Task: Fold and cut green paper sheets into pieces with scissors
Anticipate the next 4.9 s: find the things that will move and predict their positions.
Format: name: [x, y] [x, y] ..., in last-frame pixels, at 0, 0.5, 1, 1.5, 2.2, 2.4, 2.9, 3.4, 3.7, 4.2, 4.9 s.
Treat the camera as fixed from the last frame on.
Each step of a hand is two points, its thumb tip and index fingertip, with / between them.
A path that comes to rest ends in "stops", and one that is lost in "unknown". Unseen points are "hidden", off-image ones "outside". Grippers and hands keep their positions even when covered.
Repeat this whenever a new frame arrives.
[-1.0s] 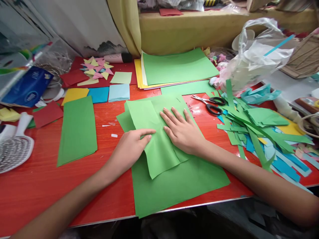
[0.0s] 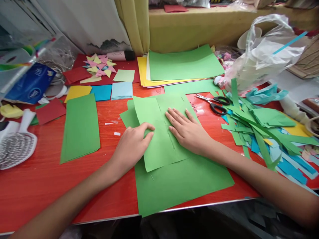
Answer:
torn green paper piece: [154, 133] [154, 133] [154, 134] [154, 134] [146, 116] [141, 106] [150, 124] [151, 127] [150, 139] stops
torn green paper piece: [183, 123] [183, 123] [183, 123] [183, 123] [183, 123] [183, 123] [183, 123] [183, 123] [183, 123] [183, 123] [179, 116]
left hand: [152, 131]/[154, 131] [152, 133]/[153, 137] [152, 134]/[153, 136] [152, 135]/[154, 138] [143, 123]/[147, 120] [140, 120]/[144, 112] [147, 128]/[150, 118] [148, 127]/[151, 125] [145, 133]/[147, 140] [140, 124]/[142, 126] [157, 131]/[152, 105]
right hand: [170, 128]/[166, 113] [169, 128]/[166, 113] [170, 127]/[168, 111] [170, 127]/[169, 111] [172, 123]/[170, 110] [185, 111]/[178, 103] [194, 101]/[189, 100] [194, 102]/[189, 100] [193, 103]/[187, 103] [175, 141]/[167, 111] [186, 111]/[181, 114]

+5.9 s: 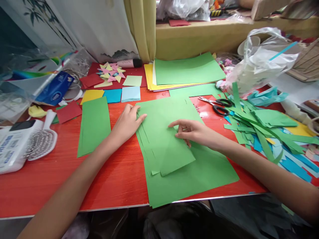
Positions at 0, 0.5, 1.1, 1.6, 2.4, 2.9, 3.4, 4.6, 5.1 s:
torn green paper piece: [150, 149] [155, 156] [158, 161] [158, 159] [163, 169] stops
torn green paper piece: [167, 138] [167, 141] [169, 142] [171, 144] [169, 149] [169, 145] [180, 158] stops
cream paper strip: hidden hidden hidden hidden [292, 109] outside hidden [103, 73] [69, 121]
left hand: [146, 115]/[142, 109] [147, 119]/[139, 113] [148, 125]/[142, 114] [150, 128]/[144, 119] [155, 136]/[149, 116] [156, 133]/[148, 113] [185, 128]/[180, 100] [81, 87]/[73, 76] [49, 92]/[57, 93]
right hand: [175, 136]/[168, 130] [174, 135]/[166, 132] [175, 136]/[167, 134] [176, 138]/[166, 136] [254, 105]/[278, 85] [296, 109]/[293, 99] unknown

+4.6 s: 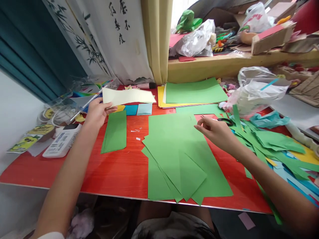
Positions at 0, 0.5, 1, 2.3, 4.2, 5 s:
torn green paper piece: [177, 163] [177, 163] [177, 163] [172, 117] [173, 126] [173, 122]
cream paper strip: [129, 96] [102, 127] hidden [130, 131] stops
left hand: [114, 104]/[110, 98] [95, 107]/[99, 108] unknown
right hand: [196, 126]/[201, 129] [188, 134]/[191, 138] [184, 138]/[183, 141] [202, 117]/[191, 119] [196, 130]/[191, 119] [195, 128]/[190, 120]

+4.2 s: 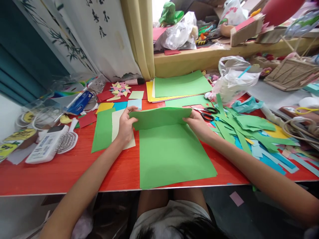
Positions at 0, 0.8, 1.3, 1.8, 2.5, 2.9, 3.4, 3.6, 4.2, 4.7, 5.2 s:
torn green paper piece: [160, 118] [161, 114] [160, 114] [160, 113] [158, 119] [166, 146] [166, 132] stops
cream paper strip: [120, 127] [120, 127] [120, 127] [120, 127] [120, 127] [120, 127] [120, 127] [120, 127] [122, 127] [107, 131] hidden
left hand: [138, 120]/[136, 109] [143, 119]/[144, 113] [144, 120]/[144, 113] [144, 120]/[144, 114] [139, 119]/[138, 117] [143, 129]/[143, 130] [120, 116]/[117, 110] [124, 121]/[118, 111] [108, 113]/[109, 110] [100, 109]/[101, 112] unknown
right hand: [183, 120]/[178, 110] [183, 118]/[177, 111] [183, 119]/[176, 110] [183, 120]/[176, 111] [183, 117]/[179, 110] [173, 139]/[170, 137] [173, 132]/[174, 131] stops

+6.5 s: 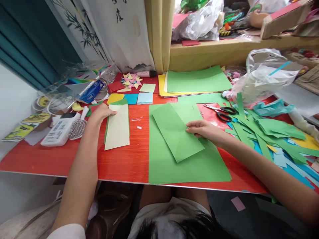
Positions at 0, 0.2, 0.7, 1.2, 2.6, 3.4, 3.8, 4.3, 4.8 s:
torn green paper piece: [176, 131] [177, 132] [176, 131] [176, 131] [181, 113] [180, 104] [178, 105] [176, 104] [176, 103]
stack of green paper rectangles: [115, 121] [115, 120] [117, 120] [137, 101] [174, 126] [180, 108] [179, 108] [177, 107] [177, 106]
cream paper strip: hidden [115, 127] [116, 128] [137, 117] [190, 141] [183, 114] [180, 114] [177, 113] [177, 112]
right hand: [185, 131]/[183, 129] [185, 130]/[184, 129] [186, 130]/[184, 129] [185, 130]/[184, 128] [188, 125]/[184, 125] [205, 113]/[207, 103] [203, 116]/[202, 104] [200, 118]/[196, 107] [197, 118]/[192, 106]

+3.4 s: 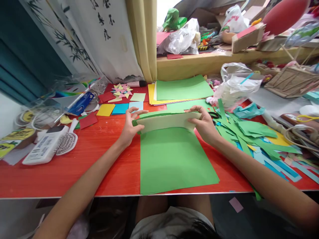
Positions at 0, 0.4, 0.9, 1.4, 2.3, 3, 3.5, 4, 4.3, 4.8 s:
torn green paper piece: [167, 113] [166, 114] [164, 113] [164, 112] hidden hidden hidden [157, 129] [153, 137] [134, 148]
cream paper strip: [168, 122] [167, 122] [165, 122] [164, 121] [165, 119] [165, 120] [159, 121] hidden hidden hidden
left hand: [144, 126]/[139, 111] [146, 127]/[143, 111] [146, 127]/[147, 118] [145, 129]/[148, 120] [146, 124]/[146, 117] [144, 125]/[146, 117] [136, 118]/[136, 115] [130, 110]/[136, 111] [137, 124]/[139, 121] [124, 128]/[127, 123]
right hand: [190, 120]/[191, 111] [189, 123]/[187, 111] [186, 124]/[182, 114] [184, 125]/[179, 114] [185, 122]/[182, 116] [184, 124]/[181, 119] [184, 125]/[176, 121] [189, 133]/[171, 130] [181, 142]/[165, 141] [169, 168]/[157, 163]

